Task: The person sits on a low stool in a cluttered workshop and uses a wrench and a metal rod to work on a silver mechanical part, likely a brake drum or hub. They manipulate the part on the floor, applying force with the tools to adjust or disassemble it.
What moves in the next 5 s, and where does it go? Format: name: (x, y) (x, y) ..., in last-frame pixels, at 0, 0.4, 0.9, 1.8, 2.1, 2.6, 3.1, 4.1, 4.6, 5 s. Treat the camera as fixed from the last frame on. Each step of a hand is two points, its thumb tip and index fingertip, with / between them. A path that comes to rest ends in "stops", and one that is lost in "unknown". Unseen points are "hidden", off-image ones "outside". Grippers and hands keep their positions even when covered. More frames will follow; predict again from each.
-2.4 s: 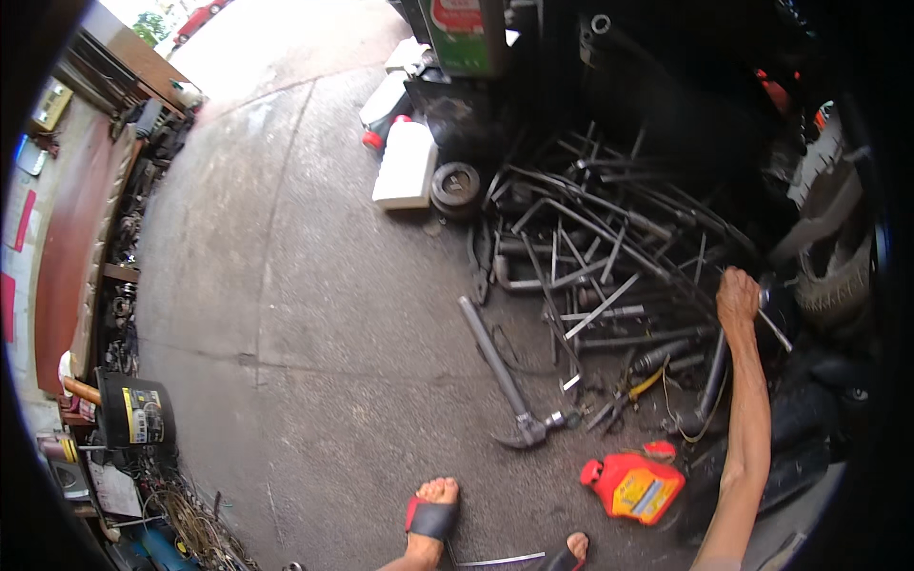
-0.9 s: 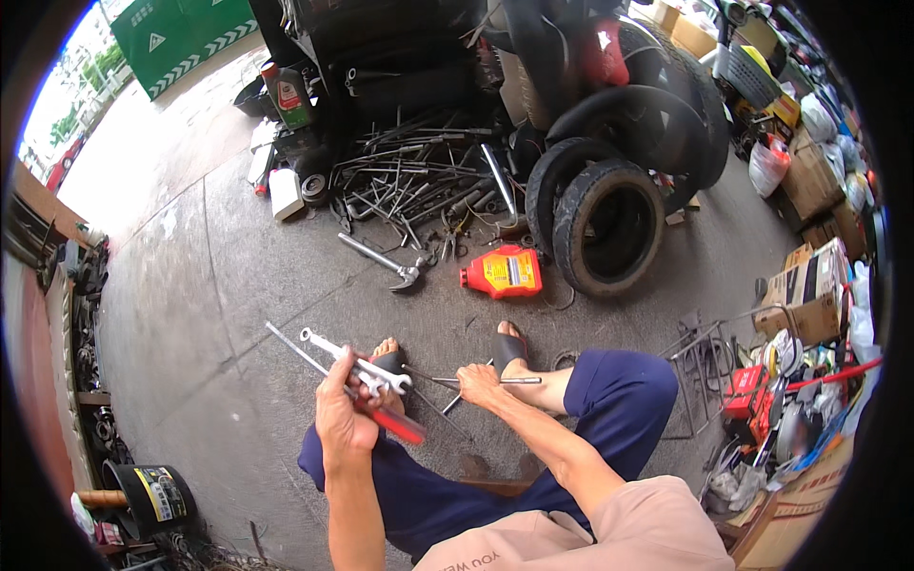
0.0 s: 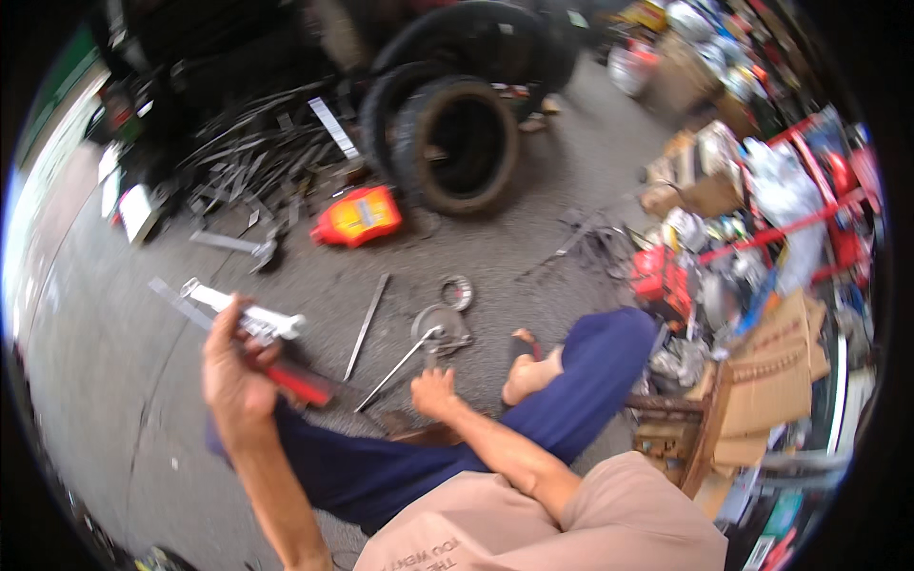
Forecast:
red-handled screwdriver: (254, 357) (297, 291) (323, 338) (366, 403) (380, 409) (409, 404) (462, 425) (441, 448) (571, 374) (595, 359)
long combination wrench: (240, 308) (243, 287) (262, 392) (323, 346) (327, 361) (368, 356) hidden hidden (442, 442) (442, 442)
short combination wrench: (249, 325) hidden hidden (376, 383) (388, 396) (428, 403) hidden hidden hidden hidden
tubular metal rack: (586, 257) (586, 257) (586, 257) (586, 257) (586, 257) (544, 334) (525, 345) stops
low wooden stool: (417, 433) (443, 432) (454, 496) (481, 494) stops
left hand: (227, 294)/(236, 302) (280, 232)/(291, 245) (370, 360)/(380, 371) (370, 346)/(371, 360) (381, 361)/(388, 375) (427, 367)/(430, 382) (488, 429)/(481, 443) (444, 424)/(449, 426) (492, 392)/(490, 393) (422, 330)/(416, 329)
right hand: (416, 398)/(419, 389) (440, 430)/(459, 407) (460, 487)/(475, 470) (559, 301)/(582, 275) (552, 314)/(566, 296) (503, 418)/(506, 405) (487, 446)/(473, 449) (458, 471)/(445, 449) (594, 404)/(592, 395) (623, 380)/(628, 373)

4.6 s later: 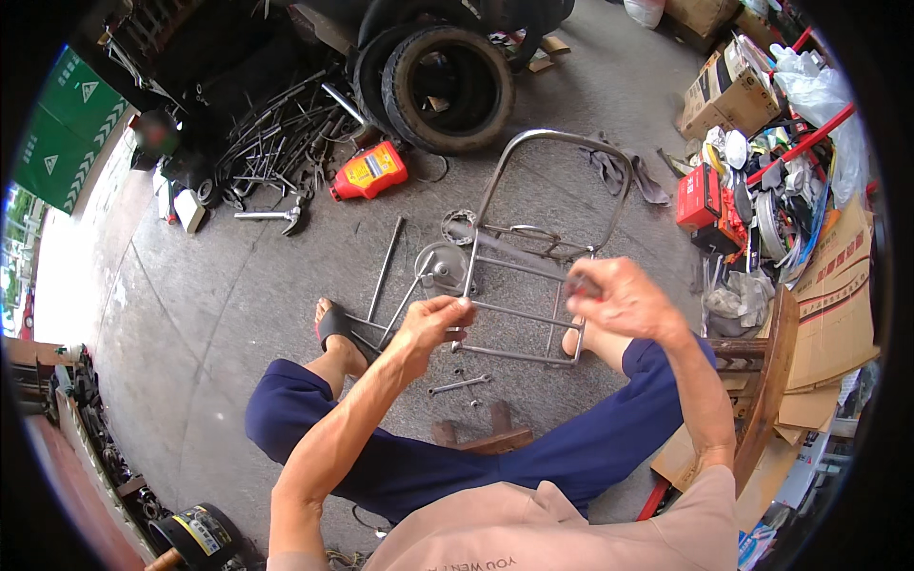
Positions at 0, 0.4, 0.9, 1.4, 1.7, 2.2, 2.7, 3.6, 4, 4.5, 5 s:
red-handled screwdriver: (540, 268) (584, 259) (593, 288) (589, 281) (580, 283) (583, 286) (577, 291) (572, 287) (582, 286) (598, 267) (564, 372)
silver brake drum plate: (441, 267) (441, 267) (441, 267) (441, 267) (441, 267) (441, 267) (441, 267) (422, 261) (370, 257) (500, 320) (498, 330)
metal bearing ring: (460, 227) (460, 227) (460, 232) (367, 226) (392, 353) (423, 362) stops
shiny T-handle socket wrench: (401, 303) (401, 303) (401, 303) (401, 303) (401, 303) (401, 303) (413, 288) (404, 287) stops
left hand: (465, 300)/(472, 307) (429, 261)/(426, 262) (445, 239)/(428, 227) (360, 239)/(359, 255) (384, 362)/(364, 370) (409, 320)/(393, 309) (406, 305)/(400, 305) (408, 280)/(404, 284) (377, 302)/(372, 306) (473, 367)/(474, 362) (469, 357)/(453, 356)
right hand: (574, 306)/(575, 297) (624, 284)/(631, 275) (629, 308)/(630, 291) (629, 302)/(633, 289) (618, 307)/(625, 294) (616, 310)/(623, 296) (612, 317)/(610, 288) (610, 313)/(606, 287) (612, 306)/(618, 298) (626, 298)/(637, 290) (546, 383)/(557, 380)

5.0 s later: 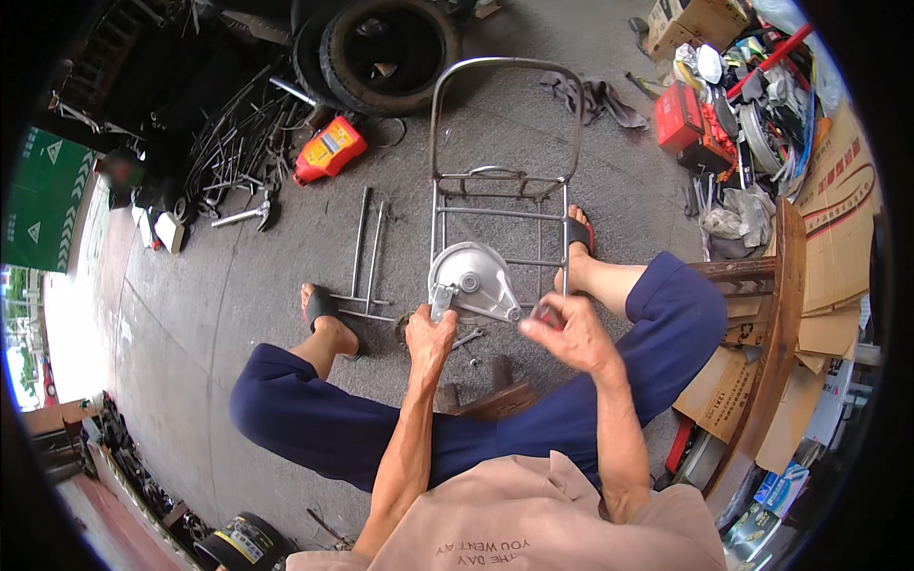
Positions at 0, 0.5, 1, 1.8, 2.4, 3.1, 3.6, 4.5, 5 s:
red-handled screwdriver: (540, 314) (476, 357) hidden hidden hidden (526, 324) stops
long combination wrench: (467, 338) (467, 338) (467, 338) (454, 345) (444, 349) (395, 347) (417, 278) (460, 200) (523, 173)
short combination wrench: hidden hidden hidden hidden hidden (403, 376) (385, 266) (434, 291) (447, 292)
left hand: (449, 314)/(435, 317) (421, 311)/(424, 314) (404, 328)/(408, 331) (411, 349)/(418, 350) (412, 345)/(416, 349) (395, 361)/(394, 348) (392, 281)/(400, 286) (431, 301)/(430, 288) (453, 312)/(437, 304)
right hand: (525, 329)/(539, 324) (520, 374)/(523, 369) (517, 334)/(516, 328) (474, 363)/(473, 357) (462, 364)/(471, 368) (420, 375)/(428, 386) (469, 304)/(483, 327) (500, 228)/(495, 269) (534, 197)/(513, 196)

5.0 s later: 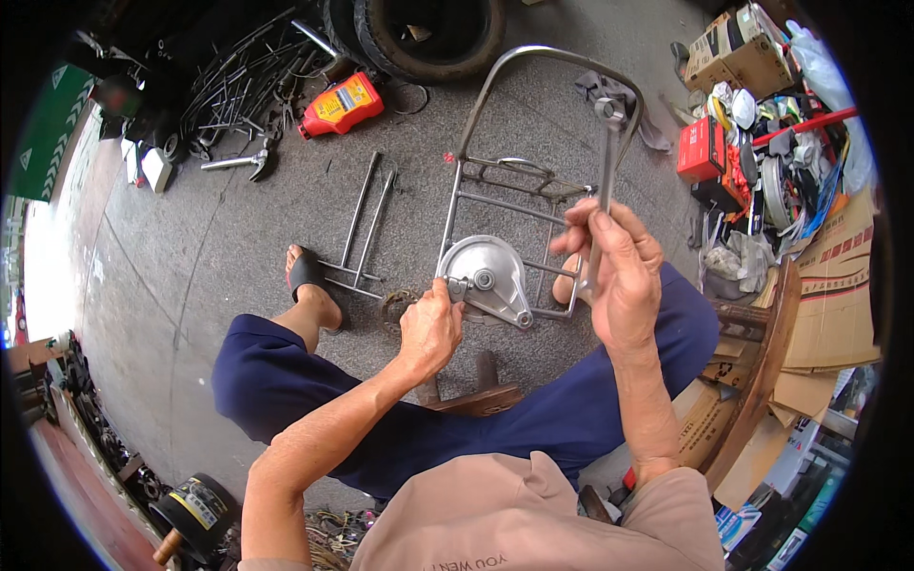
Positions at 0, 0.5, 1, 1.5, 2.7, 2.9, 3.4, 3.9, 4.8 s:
long combination wrench: (604, 193) (526, 285) (499, 265) (486, 231) (490, 333) (497, 301) (486, 263) (494, 328) (494, 283)
short combination wrench: (454, 283) (457, 287) (455, 289) (455, 287) (454, 285) (454, 286) (454, 286) (453, 283) (394, 286)
left hand: (457, 305)/(441, 294) (470, 304)/(448, 297) (470, 306)/(449, 300) (464, 292)/(446, 292) (462, 291)/(445, 289) (463, 292)/(446, 288) (463, 292)/(445, 288) (463, 293)/(446, 291) (409, 283)/(414, 296)
right hand: (597, 216)/(572, 208) (522, 275)/(517, 280) (500, 257)/(500, 263) (481, 230)/(494, 247) (507, 332)/(508, 324) (516, 291)/(508, 294) (502, 237)/(495, 248) (514, 327)/(507, 319) (504, 269)/(497, 278)

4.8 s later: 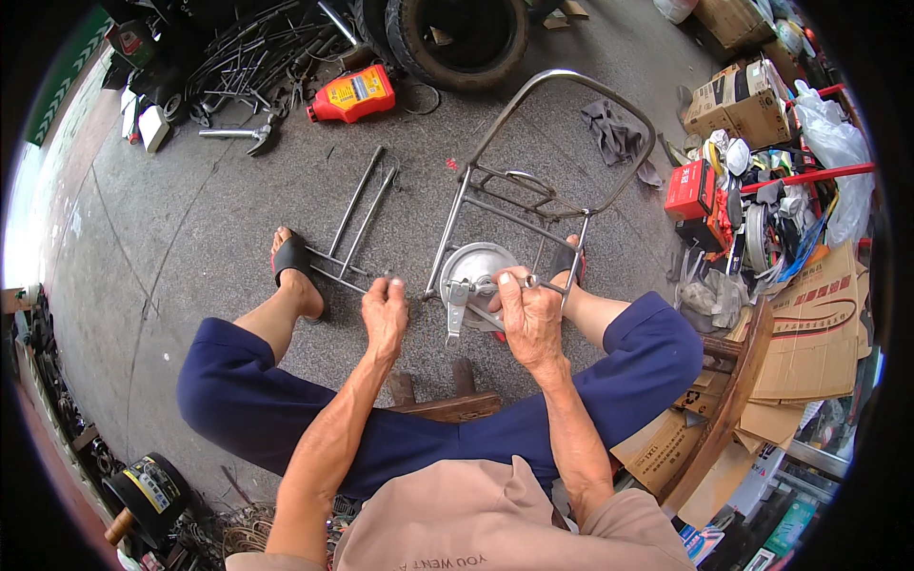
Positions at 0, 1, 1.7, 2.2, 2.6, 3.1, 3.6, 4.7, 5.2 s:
long combination wrench: (503, 285) (490, 281) (485, 276) (493, 268) (488, 271) (489, 273) (506, 274) stops
short combination wrench: (387, 281) (425, 328) stops
dark T-handle socket wrench: (356, 201) (356, 201) (356, 201) (355, 204) (356, 206) (333, 196) (281, 155) (313, 282) (330, 279)
left hand: (398, 281)/(401, 295) (343, 278)/(339, 280) (329, 254)/(326, 247) (328, 245)/(329, 244) (336, 251)/(329, 247) (309, 221)/(307, 212) (164, 150)/(240, 187) (216, 231)/(248, 277) (230, 219)/(265, 277)
right hand: (507, 275)/(496, 284) (503, 297)/(507, 288) (502, 293)/(508, 285) (505, 273)/(509, 269) (505, 270)/(507, 266) (505, 269)/(512, 267) (518, 251)/(527, 258) (520, 264)/(520, 250) (517, 269)/(522, 254)

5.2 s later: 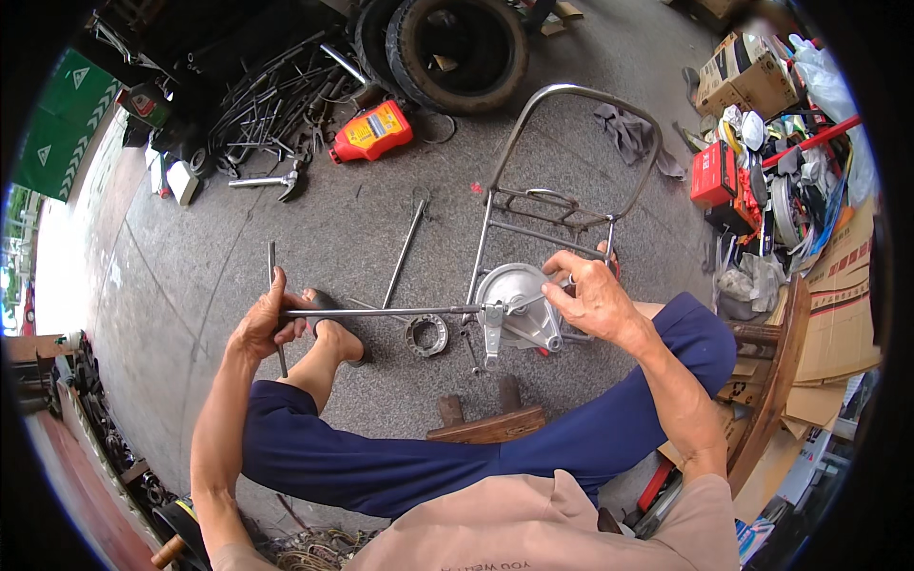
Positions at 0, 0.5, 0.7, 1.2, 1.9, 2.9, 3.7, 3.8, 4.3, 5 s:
left hand: (274, 264)/(312, 314) (280, 261)/(318, 309) (282, 260)/(320, 308) (281, 259)/(319, 307) (281, 260)/(318, 308) (281, 254)/(318, 304) (286, 258)/(298, 273) (289, 266)/(294, 269) (277, 277)/(291, 279) (293, 272)/(292, 274)

